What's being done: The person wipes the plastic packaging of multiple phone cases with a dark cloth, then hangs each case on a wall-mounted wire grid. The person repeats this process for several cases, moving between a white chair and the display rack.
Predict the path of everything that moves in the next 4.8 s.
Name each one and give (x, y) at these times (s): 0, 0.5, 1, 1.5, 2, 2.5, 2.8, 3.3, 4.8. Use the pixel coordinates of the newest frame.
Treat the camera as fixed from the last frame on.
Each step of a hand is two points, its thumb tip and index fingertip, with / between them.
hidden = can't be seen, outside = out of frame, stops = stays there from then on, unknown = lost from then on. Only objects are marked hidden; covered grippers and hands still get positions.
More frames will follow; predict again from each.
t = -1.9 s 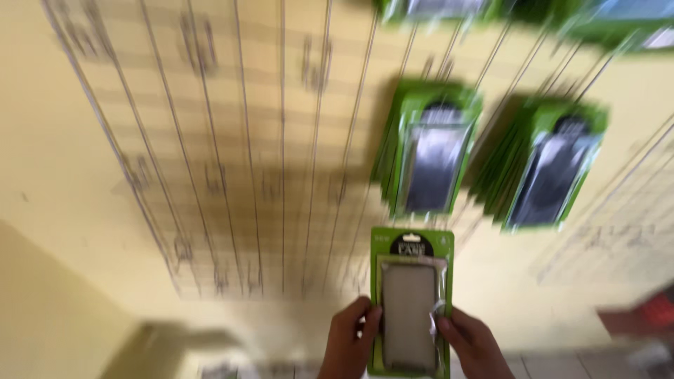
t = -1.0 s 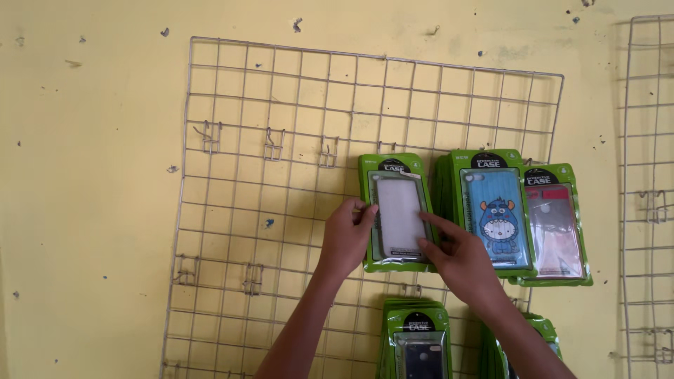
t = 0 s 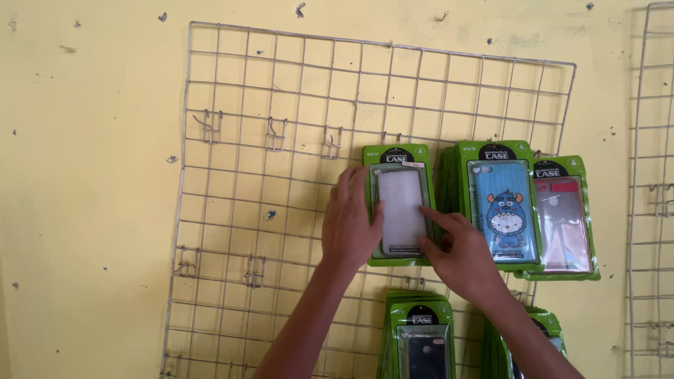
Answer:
clear gray phone case in green packaging: (400, 206) (394, 211) (379, 226) (374, 226) (374, 226) (377, 221) (381, 218) (406, 236) hidden
left hand: (383, 204)/(363, 170) (388, 209)/(375, 160) (371, 225)/(368, 173) (370, 231)/(363, 174) (367, 225)/(360, 175) (368, 212)/(359, 165) (372, 208)/(366, 161) (337, 230)/(337, 195) unknown
right hand: (422, 243)/(421, 208) (402, 189)/(402, 159) (388, 210)/(389, 179) (380, 221)/(383, 179) (374, 214)/(377, 176) (371, 193)/(378, 165) (374, 189)/(381, 161) (405, 234)/(412, 213) outside

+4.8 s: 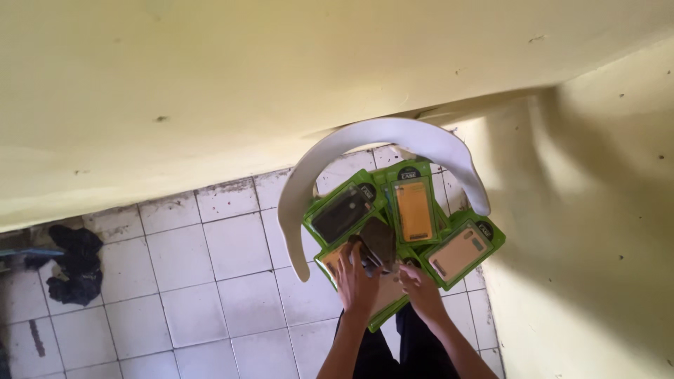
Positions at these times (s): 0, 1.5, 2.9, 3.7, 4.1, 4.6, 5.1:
orange phone case in green packaging: (413, 206) (407, 208) outside outside outside outside outside
dark cloth: (377, 243) (540, 292) outside outside hidden hidden outside
left hand: (380, 270)/(359, 246) (425, 234)/(394, 210) outside outside outside outside outside
right hand: (402, 273)/(400, 266) (536, 293)/(518, 286) outside outside outside outside outside

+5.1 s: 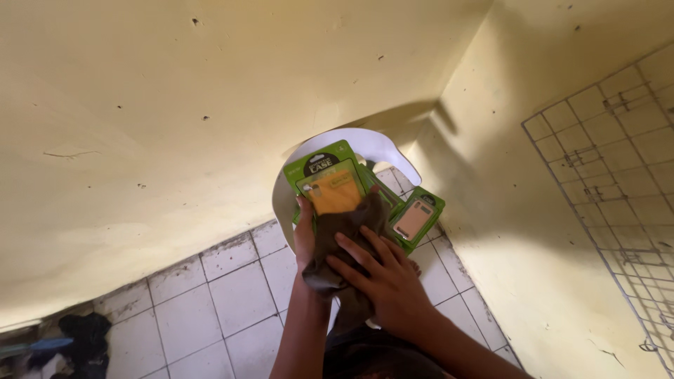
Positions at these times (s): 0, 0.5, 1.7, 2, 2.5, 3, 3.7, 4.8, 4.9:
orange phone case in green packaging: (339, 205) (376, 221) (334, 251) (345, 244) (494, 236) outside hidden hidden hidden
dark cloth: (345, 251) (468, 170) (356, 197) (360, 203) (392, 204) stops
left hand: (301, 196)/(348, 176) (354, 204)/(376, 201) (306, 245)/(320, 239) (320, 234)/(335, 232) (482, 203)/(489, 215) outside unknown
right hand: (360, 300)/(333, 260) (455, 185)/(455, 170) (350, 220)/(356, 205) (367, 217)/(368, 207) (498, 273)/(496, 253) outside unknown

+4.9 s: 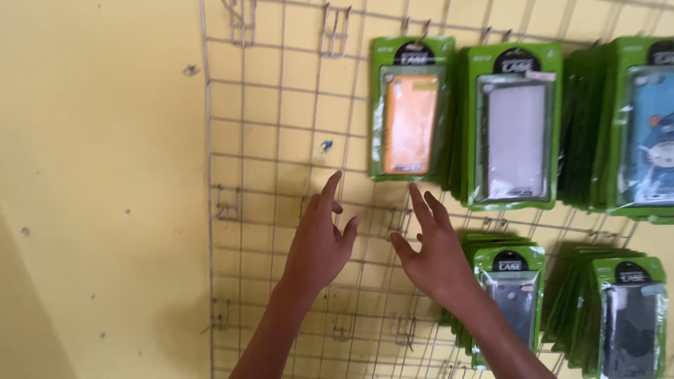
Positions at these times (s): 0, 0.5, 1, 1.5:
left hand: (357, 224)/(336, 176) outside outside outside
right hand: (390, 238)/(413, 182) outside/(335, 342) outside outside

